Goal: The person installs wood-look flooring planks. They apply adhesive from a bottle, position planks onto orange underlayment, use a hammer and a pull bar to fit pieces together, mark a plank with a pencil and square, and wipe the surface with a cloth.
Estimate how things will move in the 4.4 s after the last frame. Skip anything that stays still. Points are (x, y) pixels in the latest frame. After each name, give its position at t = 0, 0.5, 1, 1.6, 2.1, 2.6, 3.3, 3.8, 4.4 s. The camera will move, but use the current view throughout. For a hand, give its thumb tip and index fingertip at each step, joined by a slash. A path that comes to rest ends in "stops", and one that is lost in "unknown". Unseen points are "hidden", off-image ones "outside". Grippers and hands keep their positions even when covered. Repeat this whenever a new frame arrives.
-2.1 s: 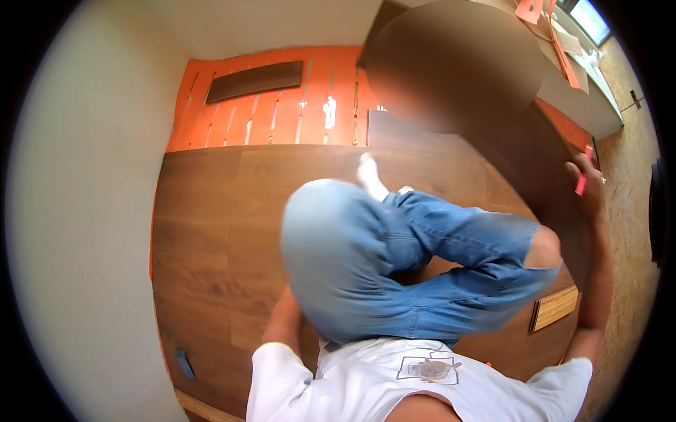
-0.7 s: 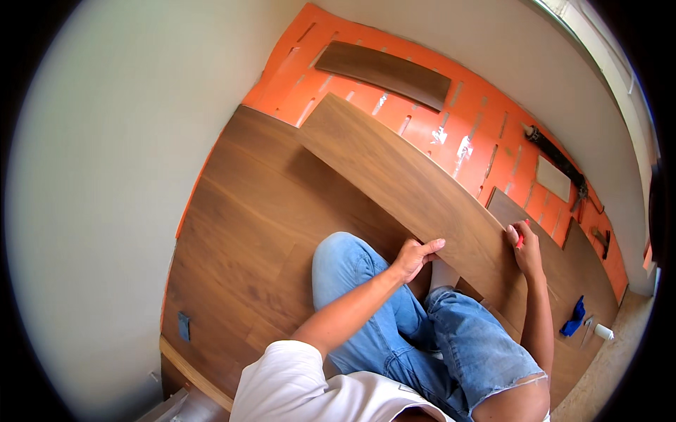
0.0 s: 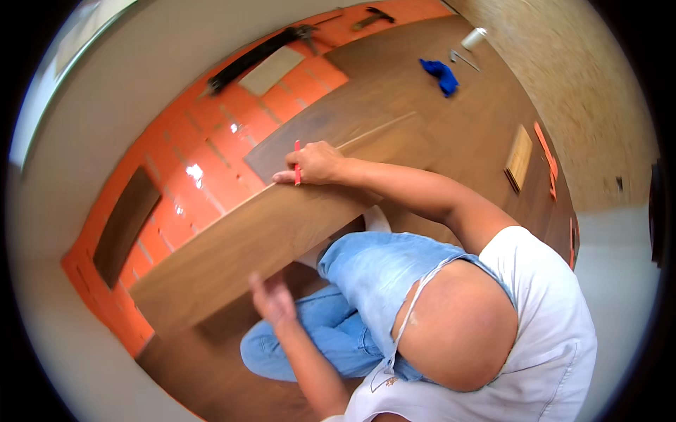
long wood-look flooring plank: (277, 225) (313, 203) (323, 190) (366, 134) (315, 166) (276, 184) stops
red pencil: (298, 162) (355, 131) (382, 116) (347, 133) (199, 154) (133, 204) (135, 186) stops
left hand: (256, 277)/(257, 262) (222, 294)/(218, 291) (269, 267)/(268, 263) (351, 212)/(351, 224) (317, 201)/(320, 204) (114, 328)/(113, 328) (124, 317)/(123, 329) (120, 318)/(120, 332) (117, 330)/(114, 329)
right hand: (281, 180)/(301, 171) (338, 135)/(347, 136) (367, 116)/(377, 119) (335, 138)/(344, 137) (200, 167)/(188, 161) (146, 223)/(120, 202) (151, 206)/(123, 186) stops

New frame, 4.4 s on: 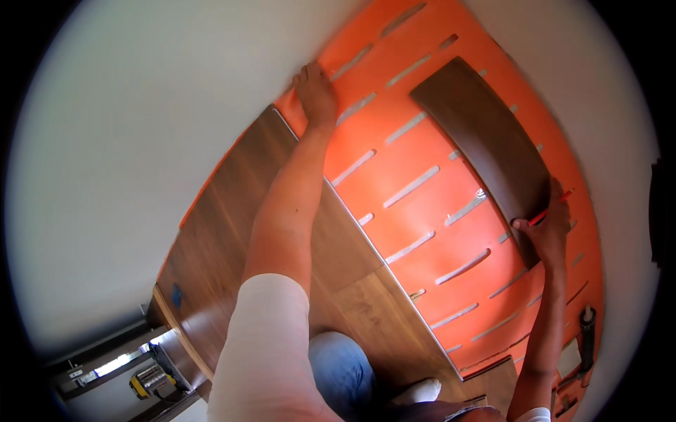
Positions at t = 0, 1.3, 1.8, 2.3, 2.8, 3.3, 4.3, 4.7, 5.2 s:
red pencil: (549, 209) (548, 209) (550, 208) (543, 198) (563, 185) (543, 306) (466, 417) (460, 417) (460, 417)
left hand: (322, 75)/(322, 69) (297, 87)/(296, 78) (328, 88)/(333, 69) (360, 70)/(355, 50) (352, 64)/(350, 56) (303, 270)/(300, 250) (308, 261)/(307, 241) (308, 261)/(307, 246) (314, 270)/(310, 248)
right hand: (518, 226)/(553, 178) (517, 228)/(553, 181) (516, 227)/(554, 179) (512, 225)/(546, 167) (536, 190)/(565, 149) (518, 296)/(555, 279) (470, 414)/(467, 415) (495, 414)/(494, 413) (579, 354)/(587, 345)

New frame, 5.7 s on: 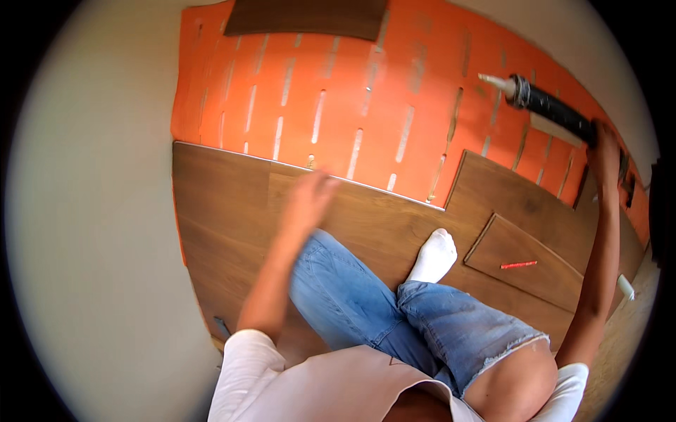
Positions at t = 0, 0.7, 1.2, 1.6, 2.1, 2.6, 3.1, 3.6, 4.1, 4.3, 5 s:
black caulking gun: (565, 116) (412, 181) (378, 167) (369, 150) (340, 122) (343, 115) (344, 104) (366, 104) (480, 187) (485, 213) (491, 211)
left hand: (335, 185)/(329, 173) (340, 152)/(372, 149) (273, 143)/(315, 123) (279, 155)/(308, 132) (267, 160)/(289, 133) (280, 144)/(297, 123) (304, 133)/(314, 108) (323, 130)/(331, 108) (450, 189)/(466, 172) (461, 205)/(473, 196) (465, 200)/(476, 194)
right hand: (598, 142)/(594, 118) (566, 259)/(586, 247) (505, 258)/(483, 229) (485, 250)/(469, 226) (458, 199)/(441, 186) (443, 174)/(436, 172) (436, 164)/(434, 165) (443, 176)/(434, 164) (544, 257)/(534, 237) (545, 273)/(535, 253) (542, 263)/(535, 253)

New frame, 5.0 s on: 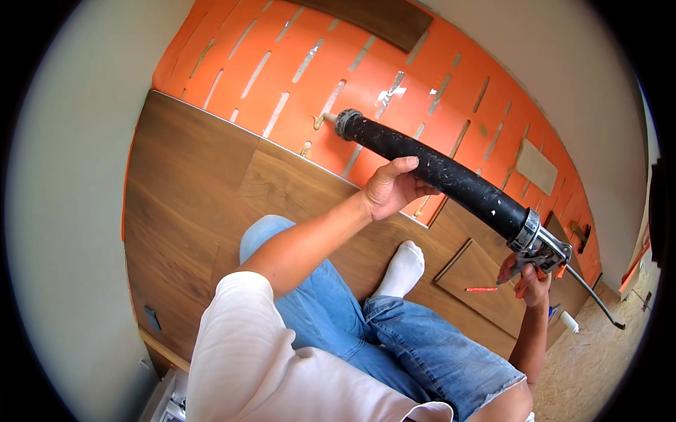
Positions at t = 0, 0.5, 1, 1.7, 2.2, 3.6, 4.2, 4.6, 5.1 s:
red pencil: (482, 289) (482, 289) (482, 289) (482, 289) (482, 289) (482, 289) (478, 331) (489, 343) hidden
black caulking gun: (454, 179) (465, 167) (455, 196) (466, 188) (493, 131) (541, 134) stops
left hand: (416, 157)/(434, 159) (419, 136)/(439, 142) (383, 134)/(410, 132) (404, 177)/(425, 164) (405, 174)/(431, 154) (423, 191)/(434, 180) (413, 240)/(425, 221) (406, 276)/(424, 252) (383, 363)/(409, 338)
right hand: (527, 268)/(514, 260) (517, 264)/(513, 255) (552, 283)/(495, 256) (503, 285)/(500, 257) (537, 238)/(530, 214) (543, 234)/(546, 230) (460, 331)/(465, 325) (469, 343)/(476, 338) (467, 355)/(474, 353)

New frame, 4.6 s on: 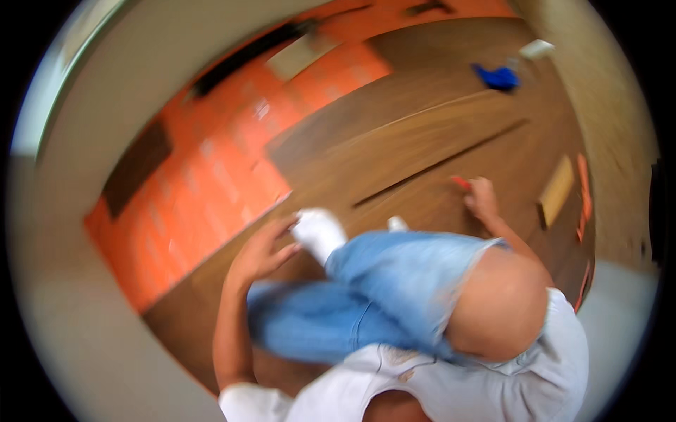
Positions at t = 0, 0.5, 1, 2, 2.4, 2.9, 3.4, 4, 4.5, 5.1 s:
long wood-look flooring plank: (428, 142) (428, 142) (428, 142) (452, 134) (429, 139) (306, 115) (216, 191) (210, 193) (202, 198) (212, 202)
red pencil: (462, 184) hidden hidden hidden hidden hidden hidden hidden (427, 166) (427, 166)
left hand: (295, 249)/(293, 221) (299, 326)/(280, 299) (333, 216)/(313, 201) (368, 153)/(369, 160) (297, 151)/(315, 162) (359, 160)/(357, 136) (222, 194)/(224, 185) (193, 226)/(198, 222) (160, 253)/(161, 246) (172, 254)/(171, 248)
right hand: (470, 195)/(468, 185) (490, 198)/(493, 191) (484, 196)/(488, 194) (493, 125)/(488, 125) (492, 142)/(489, 137) (440, 126)/(427, 116) (378, 103)/(366, 86) (291, 120)/(299, 108) (256, 140)/(260, 135) (266, 145)/(269, 137)

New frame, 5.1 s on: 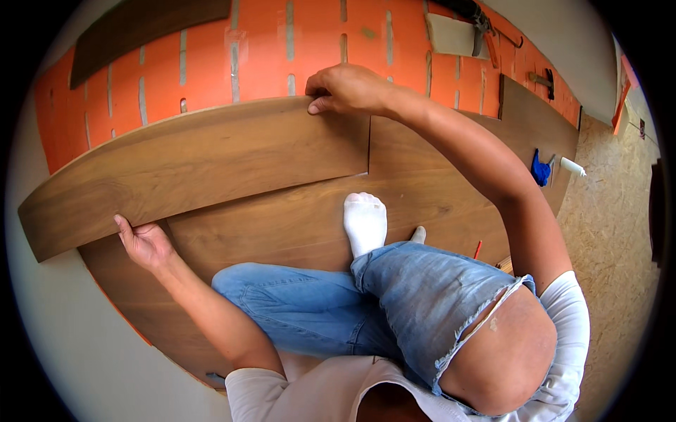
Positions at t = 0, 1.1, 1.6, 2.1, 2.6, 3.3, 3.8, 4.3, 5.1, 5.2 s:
long wood-look flooring plank: (195, 160) (153, 176) (195, 162) (179, 172) (145, 170) (181, 149) (169, 157) (164, 159) stops
left hand: (117, 219)/(115, 205) (150, 197)/(165, 205) (144, 208)/(151, 206) (147, 210)/(151, 211) (140, 209)/(137, 203) (161, 186)/(169, 187) (166, 183)/(180, 188) (160, 184)/(173, 190) (154, 188)/(168, 195) (154, 190)/(168, 195)
right hand: (312, 109)/(316, 96) (330, 109)/(330, 97) (323, 111)/(324, 98) (323, 110)/(323, 99) (320, 102)/(319, 88) (357, 71)/(367, 71) (333, 85)/(343, 82) (320, 85)/(329, 81) stops

